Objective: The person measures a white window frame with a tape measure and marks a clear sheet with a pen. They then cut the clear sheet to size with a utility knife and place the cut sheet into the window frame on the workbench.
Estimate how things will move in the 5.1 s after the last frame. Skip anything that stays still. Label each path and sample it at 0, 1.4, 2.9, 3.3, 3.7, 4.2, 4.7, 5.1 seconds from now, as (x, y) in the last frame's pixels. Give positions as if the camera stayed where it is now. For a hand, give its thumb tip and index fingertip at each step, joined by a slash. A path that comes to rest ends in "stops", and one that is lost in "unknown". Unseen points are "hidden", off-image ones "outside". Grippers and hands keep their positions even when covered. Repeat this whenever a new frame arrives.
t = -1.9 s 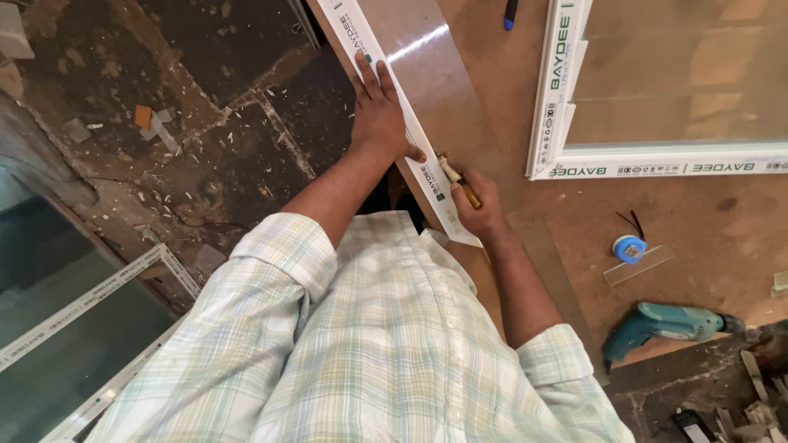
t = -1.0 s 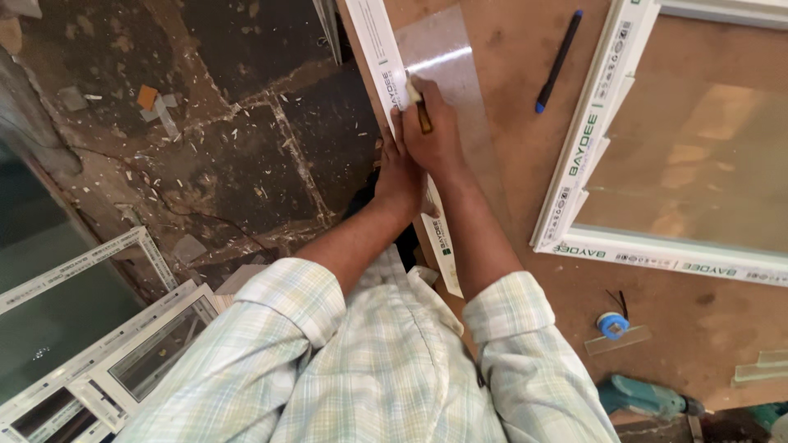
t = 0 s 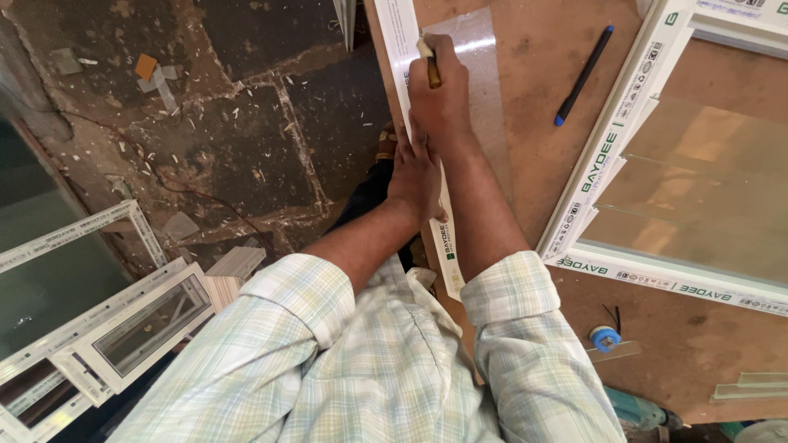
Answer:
white PVC profile bar: (416, 129) (448, 238) (483, 292) (654, 412) outside outside stops
yellow-handled glass cutter: (428, 62) (472, 277) (494, 312) (541, 427) (512, 437) (383, 365) (363, 378) (344, 345)
clear glass sheet: (475, 117) (475, 117) (475, 117) (475, 117) (475, 117) (445, 182) (440, 180) (434, 178)
left hand: (440, 220)/(424, 131) (442, 228)/(423, 128) (424, 215)/(406, 150) (327, 239)/(313, 187) (378, 176)/(403, 151) (379, 156)/(415, 97) (385, 39)/(372, 55) (378, 58)/(372, 70)
right hand: (424, 60)/(423, 42) (462, 251)/(461, 232) (439, 268)/(451, 254) (475, 351)/(495, 355) (482, 366)/(496, 385) (362, 318)/(380, 331) (358, 344)/(366, 334) (333, 321)/(344, 306)

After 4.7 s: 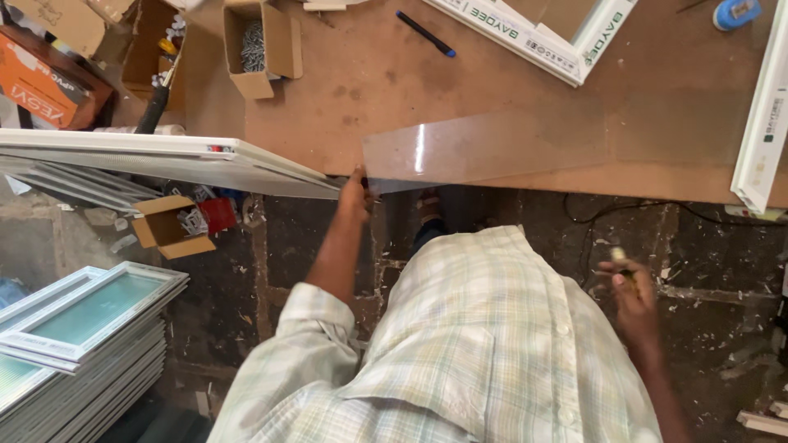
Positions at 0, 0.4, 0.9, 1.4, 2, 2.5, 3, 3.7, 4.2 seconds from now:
yellow-handled glass cutter: (624, 268) (587, 275) (481, 241) (394, 212) (390, 209) (385, 204) (376, 198) (387, 68) (387, 68)
clear glass sheet: (486, 145) (484, 152) (475, 150) (476, 140) (477, 142) (477, 137) (477, 135) (473, 136) (482, 160)
left hand: (363, 156)/(372, 170) (370, 164)/(378, 172) (372, 158)/(374, 165) (377, 145)/(374, 155) (380, 137)/(376, 150) (380, 132)/(373, 146) (379, 128)/(373, 142) (378, 131)/(376, 140) (392, 152)/(403, 166)
right hand: (617, 275)/(611, 264) (591, 295)/(580, 279) (482, 253)/(476, 243) (393, 231)/(393, 214) (385, 224)/(383, 211) (381, 222)/(378, 210) (373, 220)/(371, 203) (392, 188)/(380, 187) (407, 201)/(401, 218)

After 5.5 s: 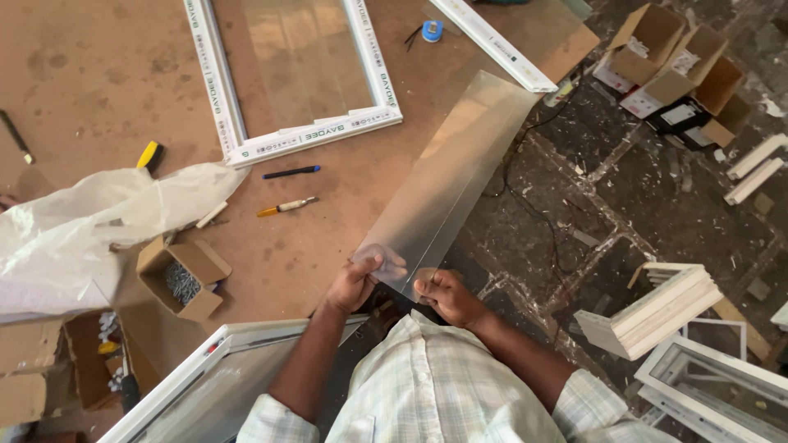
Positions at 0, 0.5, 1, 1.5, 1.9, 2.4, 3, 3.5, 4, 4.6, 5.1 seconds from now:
clear glass sheet: (446, 182) (434, 176) (412, 188) (385, 216) (382, 220) (378, 246) (401, 260) (415, 271) (397, 86) (477, 105) (534, 108)
narrow glass offcut strip: (478, 187) (521, 187) (628, 194) (497, 162) (496, 82) outside outside outside outside hidden hidden
left hand: (379, 256)/(392, 259) (374, 253)/(388, 255) (364, 261)/(376, 261) (349, 288)/(360, 287) (340, 290)/(344, 286) (319, 315)/(332, 311) (333, 328)/(348, 328) (362, 343)/(381, 345) (329, 145)/(341, 146) (332, 175)/(314, 160) (315, 178)/(309, 175)
right hand: (419, 281)/(422, 295) (459, 288)/(462, 296) (525, 302)/(522, 305) (503, 283)/(500, 285) (506, 222)/(509, 223) (481, 11)/(483, 19) outside outside (411, 61)/(389, 50) (530, 94)/(546, 87) (566, 107)/(590, 102)

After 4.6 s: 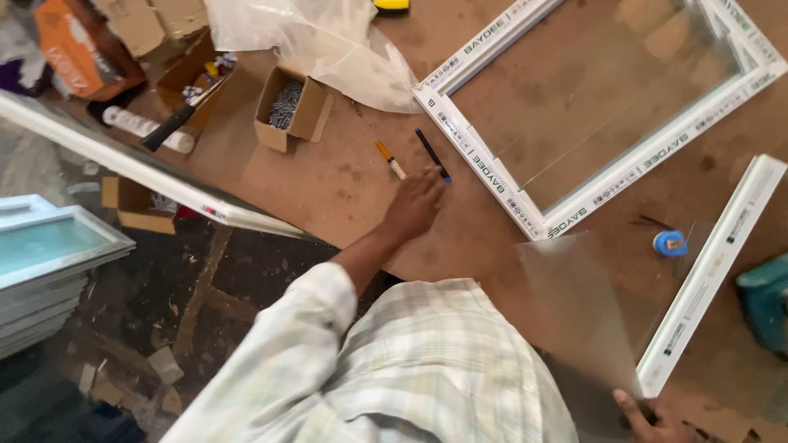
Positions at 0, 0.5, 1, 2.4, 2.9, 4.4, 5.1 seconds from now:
yellow-handled glass cutter: (393, 164) (377, 160) (334, 194) (306, 141) stops
clear glass sheet: (581, 322) (600, 390) (617, 396) outside outside (637, 300) (627, 322)
black pen with blue cap: (432, 155) (409, 157) (333, 167) (320, 135) stops
white louvered window frame: (597, 89) (597, 89) (597, 89) (597, 89) (569, 114) (497, 143) (490, 150)
left hand: (436, 206)/(444, 182) (430, 186)/(430, 179) (398, 180)/(396, 167) (469, 173)/(461, 165) (503, 189)/(501, 188) (368, 137)/(351, 122) (369, 148)/(349, 124)
right hand: (613, 386)/(629, 402) (610, 432)/outside outside outside outside (653, 338)/(665, 356) (648, 344)/(654, 362)

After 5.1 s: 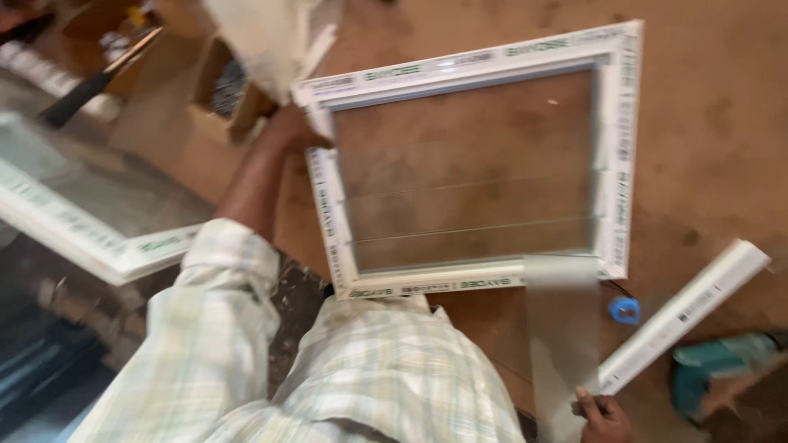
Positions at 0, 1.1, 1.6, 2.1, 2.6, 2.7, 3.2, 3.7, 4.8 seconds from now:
clear glass sheet: (564, 357) (557, 384) (615, 317) (483, 99) (478, 82) (476, 84) (440, 90) (441, 87) (474, 108)
white louvered window frame: (470, 172) (449, 169) (468, 177) (474, 169) (469, 169) (467, 171) (440, 188) (443, 189) (477, 168)
left hand: (338, 140)/(320, 104) (602, 97)/(599, 79) (505, 90)/(499, 77) (317, 81)/(322, 76) (332, 97)/(328, 93) (329, 100)/(324, 96) (314, 106)/(309, 103) (316, 104)/(312, 99) (334, 103)/(326, 95)
right hand: (576, 384)/(576, 398) (571, 417)/(574, 437) (658, 362)/(672, 381) (544, 84)/(579, 84) (478, 64)/(512, 61) (473, 63)/(506, 57) (447, 53)/(480, 46) (448, 52)/(482, 47) (465, 83)/(492, 76)

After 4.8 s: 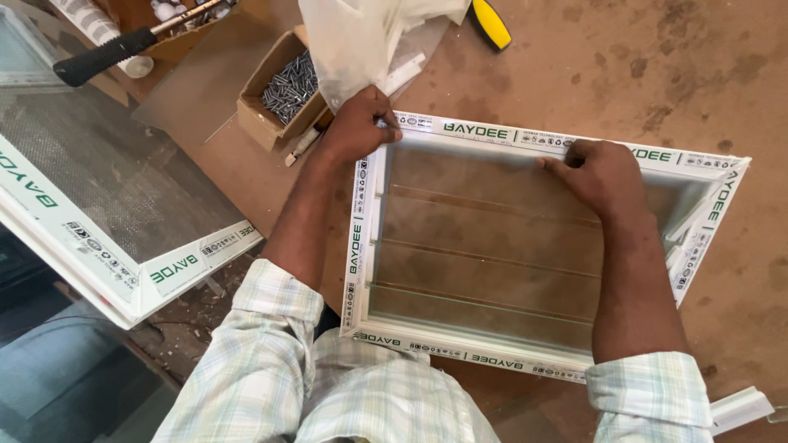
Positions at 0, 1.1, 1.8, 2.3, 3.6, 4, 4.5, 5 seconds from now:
clear glass sheet: (542, 187) (513, 193) (533, 185) (520, 236) stops
white louvered window frame: (523, 246) (496, 252) (518, 246) (509, 250) (481, 246) stops
blue tape measure: (620, 420) (620, 420) (620, 420) (620, 420) (620, 420) (620, 420) (620, 420) (605, 399)
left hand: (398, 137)/(392, 126) (397, 140)/(390, 128) (386, 130)/(397, 124) (391, 134)/(397, 127) (334, 295)/(330, 284) (336, 286)/(332, 271) (411, 355)/(416, 331) (328, 246)/(324, 229)
right hand: (543, 163)/(572, 162) (541, 182)/(604, 156) (545, 186)/(604, 152) outside outside outside (578, 425)/(596, 422) (586, 387)/(624, 394)

